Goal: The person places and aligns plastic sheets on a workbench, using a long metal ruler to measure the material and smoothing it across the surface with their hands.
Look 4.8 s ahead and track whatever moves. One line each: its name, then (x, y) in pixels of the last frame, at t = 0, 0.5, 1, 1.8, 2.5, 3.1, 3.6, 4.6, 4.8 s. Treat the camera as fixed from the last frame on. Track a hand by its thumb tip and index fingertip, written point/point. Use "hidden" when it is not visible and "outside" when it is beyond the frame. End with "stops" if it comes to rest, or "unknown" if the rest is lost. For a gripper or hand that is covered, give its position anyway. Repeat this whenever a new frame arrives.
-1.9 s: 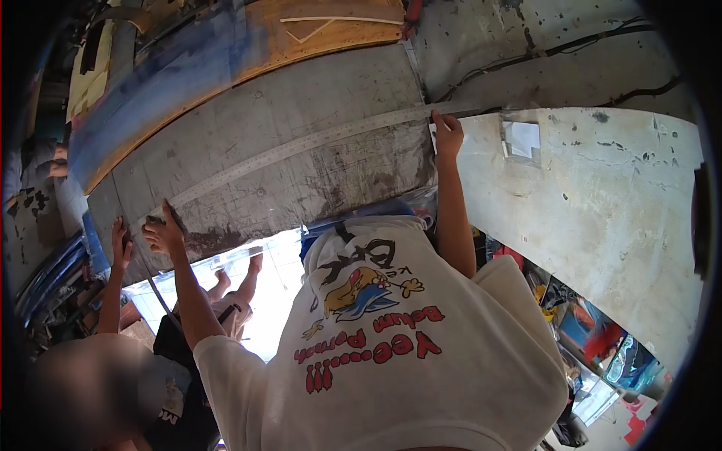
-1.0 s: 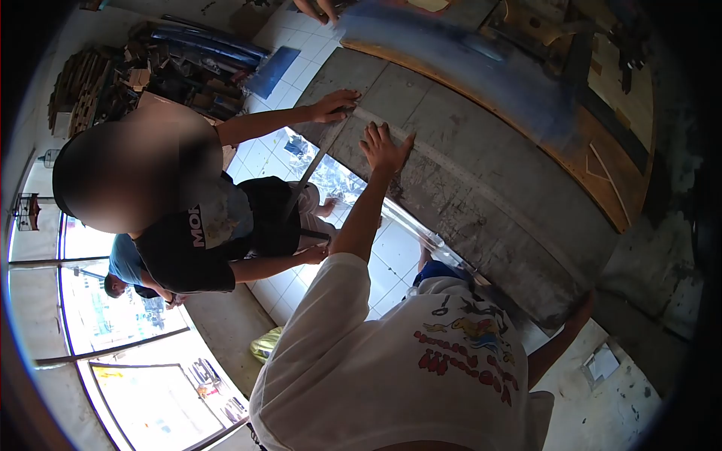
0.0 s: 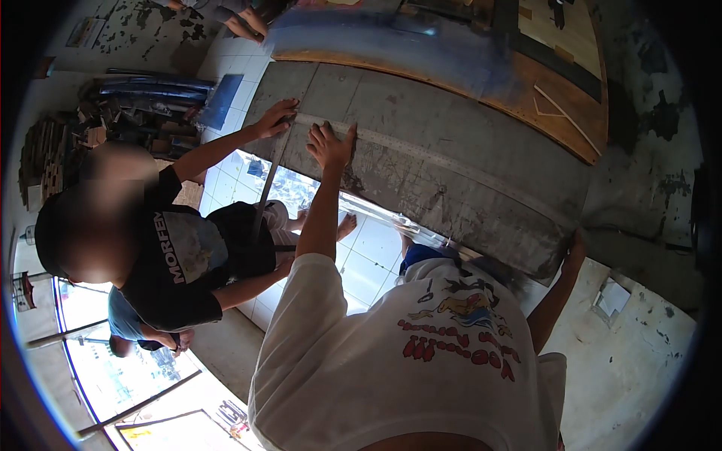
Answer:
long metal ruler: (457, 167) (457, 167) (458, 167) (460, 169) (478, 176) (473, 174) (458, 169) (461, 164) (486, 156)
left hand: (354, 130)/(323, 122) (354, 129)/(323, 123) (354, 129)/(323, 122) (355, 129)/(324, 123) (353, 129)/(323, 124) (356, 129)/(324, 124) (355, 129)/(324, 123) (353, 128)/(323, 123) (370, 110)/(364, 118)
right hand: (579, 232)/(575, 227) (579, 231)/(574, 227) (579, 231)/(573, 227) (578, 232)/(574, 229) (577, 230)/(570, 232) (578, 231)/(571, 229) (578, 235)/(573, 228) (595, 235)/(595, 225) (615, 225)/(607, 213)

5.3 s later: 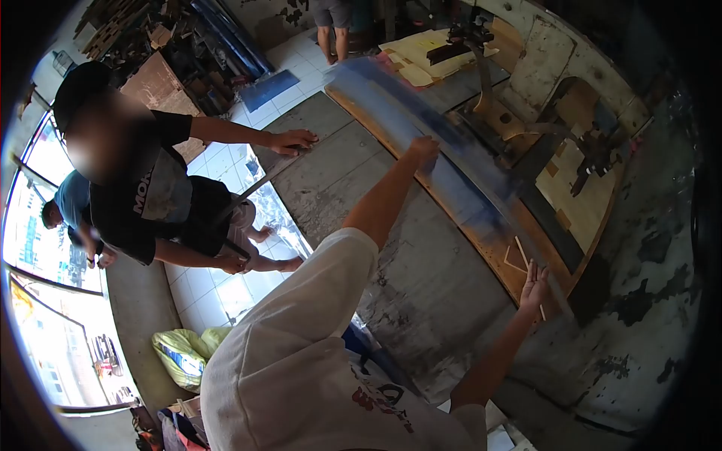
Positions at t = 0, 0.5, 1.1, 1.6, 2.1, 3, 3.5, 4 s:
long metal ruler: (487, 194) (319, 84) stops
clear plastic sheet: (400, 265) (373, 260) (326, 249) (234, 182) (289, 245) (278, 272) (251, 156) (244, 107)
left hand: (437, 139)/(435, 138) (402, 284)/(409, 264) (315, 186)/(309, 171) (291, 226)/(281, 221) (286, 241)/(296, 241) (333, 346)/(341, 335) unknown
right hand: (549, 272)/(547, 266) (498, 355)/(506, 355) (469, 395)/(463, 397) (513, 399)/(522, 398) (448, 400)/(452, 399) (486, 421)/(482, 417) unknown

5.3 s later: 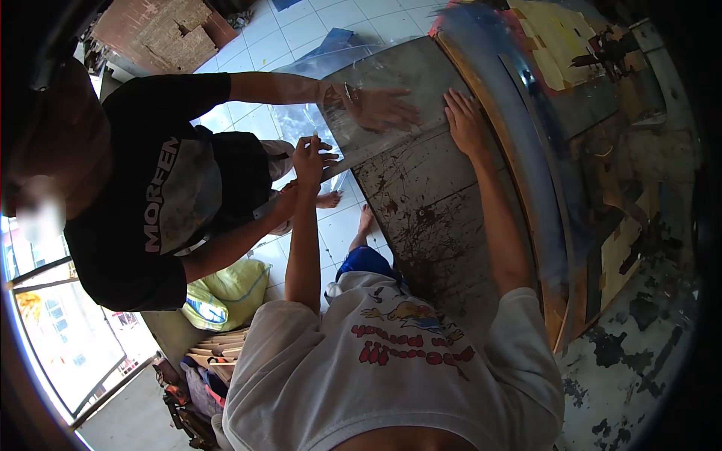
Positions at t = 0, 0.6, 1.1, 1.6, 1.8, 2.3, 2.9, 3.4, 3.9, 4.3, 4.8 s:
clear plastic sheet: (370, 104) (364, 110) (365, 110) (367, 107) (368, 107) (369, 109) (366, 109) (374, 109) (366, 102) (375, 131) (425, 255)
left hand: (317, 136)/(320, 141) (313, 133)/(315, 139) (310, 135)/(314, 139) (311, 134)/(313, 140) (312, 132)/(316, 140) (312, 130)/(315, 140) (333, 138)/(312, 144) (341, 156)/(342, 160) (347, 159)/(347, 164) (365, 212)/(364, 213) (411, 338)/(413, 337)
right hand: (448, 108)/(449, 94) (439, 93)/(441, 75) (437, 91)/(440, 75) (439, 91)/(442, 74) (439, 92)/(442, 75) (438, 92)/(442, 75) (440, 91)/(442, 77) (417, 129)/(434, 132) (442, 102)/(446, 112) (486, 152)/(479, 158) (525, 336)/(522, 333)

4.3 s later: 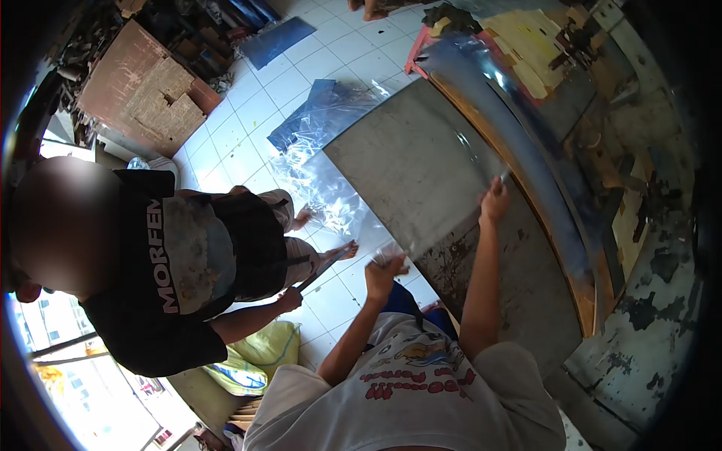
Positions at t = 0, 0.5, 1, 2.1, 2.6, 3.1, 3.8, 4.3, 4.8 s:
long metal ruler: (561, 178) (561, 178) (561, 178) (561, 178) (561, 178) (561, 178) (592, 234) (528, 271) (507, 291)
clear plastic sheet: (395, 180) (451, 277) (468, 290) (466, 285) (475, 292) (484, 295) (481, 297) (499, 327) (499, 327)
left hand: (403, 259)/(401, 260) (463, 362)/(464, 361) (424, 316)/(425, 302) (405, 262)/(407, 256) (400, 257)/(385, 247) (524, 363)/(537, 349) (528, 380)/(540, 369) (507, 300)/(504, 283) (465, 228)/(441, 200)
right hand: (497, 177)/(490, 183) (565, 329)/(561, 328) (569, 356)/(565, 353) (576, 349)/(574, 346) (577, 347)/(576, 345) (581, 347)/(581, 346) (610, 310)/(614, 304) (564, 375)/(571, 371) (555, 379)/(561, 376)

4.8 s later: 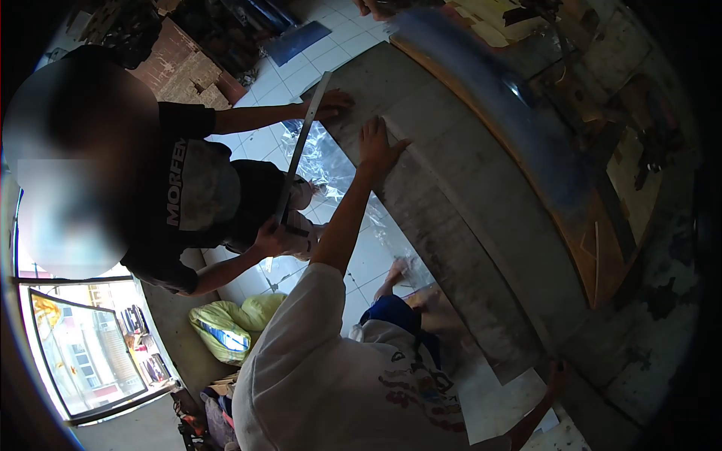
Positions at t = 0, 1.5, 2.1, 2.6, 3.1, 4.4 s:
long metal ruler: (474, 223) (484, 266) (485, 263) (488, 257) (478, 221) (482, 218)
right hand: (554, 363)/(563, 361) (555, 357)/(552, 359) (554, 357)/(551, 358) (551, 355)/(548, 356) (549, 355)/(552, 352) (547, 353)/(554, 350)

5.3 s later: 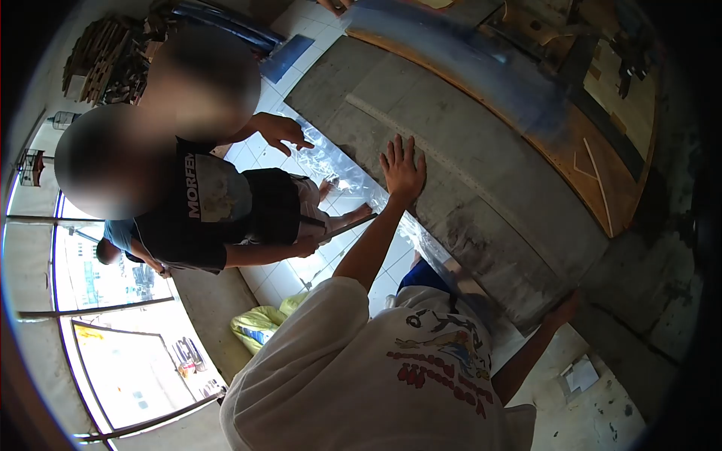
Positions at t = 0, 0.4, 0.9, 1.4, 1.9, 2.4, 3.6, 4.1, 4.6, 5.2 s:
long metal ruler: (474, 186) (475, 185) (458, 172) (448, 168) (448, 169) (463, 172) (486, 191) (507, 120) (496, 149) (463, 178)
right hand: (576, 292)/(575, 287) (571, 296)/(577, 288) (563, 300)/(576, 290) (565, 296)/(578, 285) (565, 297)/(577, 286) (564, 298)/(576, 287) (578, 300)/(588, 296) (623, 269)/(618, 259) (591, 266)/(605, 267) (575, 290)/(571, 294)

